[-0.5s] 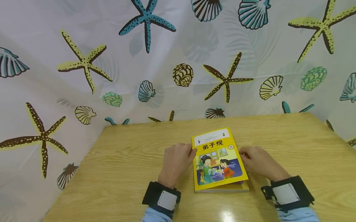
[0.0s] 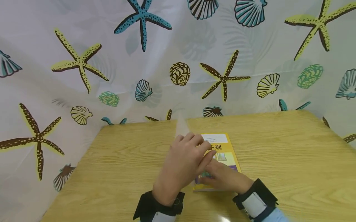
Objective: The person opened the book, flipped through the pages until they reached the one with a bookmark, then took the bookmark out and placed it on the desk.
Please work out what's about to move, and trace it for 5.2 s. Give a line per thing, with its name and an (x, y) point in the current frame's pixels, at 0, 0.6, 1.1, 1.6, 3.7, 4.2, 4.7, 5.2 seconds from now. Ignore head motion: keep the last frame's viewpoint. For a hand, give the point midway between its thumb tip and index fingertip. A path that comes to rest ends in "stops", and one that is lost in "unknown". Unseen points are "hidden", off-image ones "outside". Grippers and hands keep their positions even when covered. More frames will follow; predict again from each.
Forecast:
yellow-covered children's book: (210, 157) (195, 160) (196, 161) (197, 161) stops
left hand: (209, 150) (186, 170) (186, 170) (186, 170) (188, 170) (186, 173) (184, 155) (185, 150)
right hand: (195, 168) (194, 176) (200, 172) (229, 158) unknown

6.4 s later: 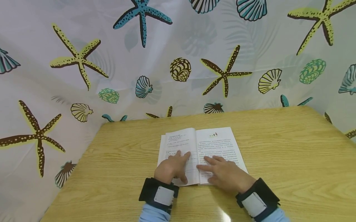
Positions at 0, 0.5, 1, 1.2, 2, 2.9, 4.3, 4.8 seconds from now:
right hand: (203, 172) (223, 163) (228, 163) (228, 162) (235, 156) (231, 146) (197, 180) (197, 180)

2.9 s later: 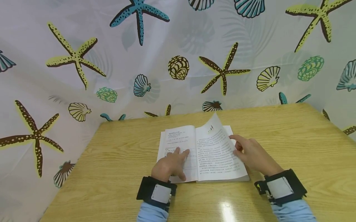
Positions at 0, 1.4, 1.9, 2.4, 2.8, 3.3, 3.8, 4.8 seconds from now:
right hand: (229, 144) (196, 178) (196, 179) (197, 177) (197, 176) (197, 176) (199, 170) (230, 156)

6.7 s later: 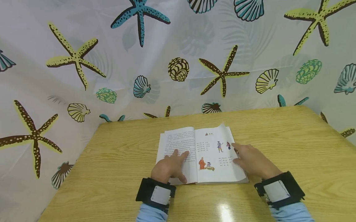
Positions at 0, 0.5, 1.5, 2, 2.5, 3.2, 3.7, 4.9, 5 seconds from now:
right hand: (230, 151) (229, 148) (197, 166) (196, 174) stops

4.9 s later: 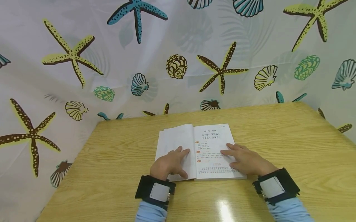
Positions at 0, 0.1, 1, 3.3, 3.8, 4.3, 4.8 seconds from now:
left hand: (189, 161) (189, 161) (189, 162) (182, 142) (189, 145) (192, 160) unknown
right hand: (224, 157) (224, 157) (232, 152) (196, 172) (196, 171) (196, 169) (212, 160)

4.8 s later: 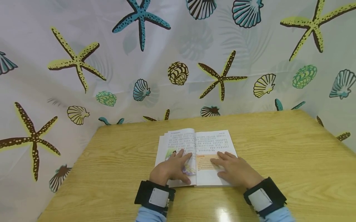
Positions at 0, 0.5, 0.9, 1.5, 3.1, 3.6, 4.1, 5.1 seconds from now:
right hand: (212, 165) (223, 160) (231, 157) (232, 158) (202, 173) stops

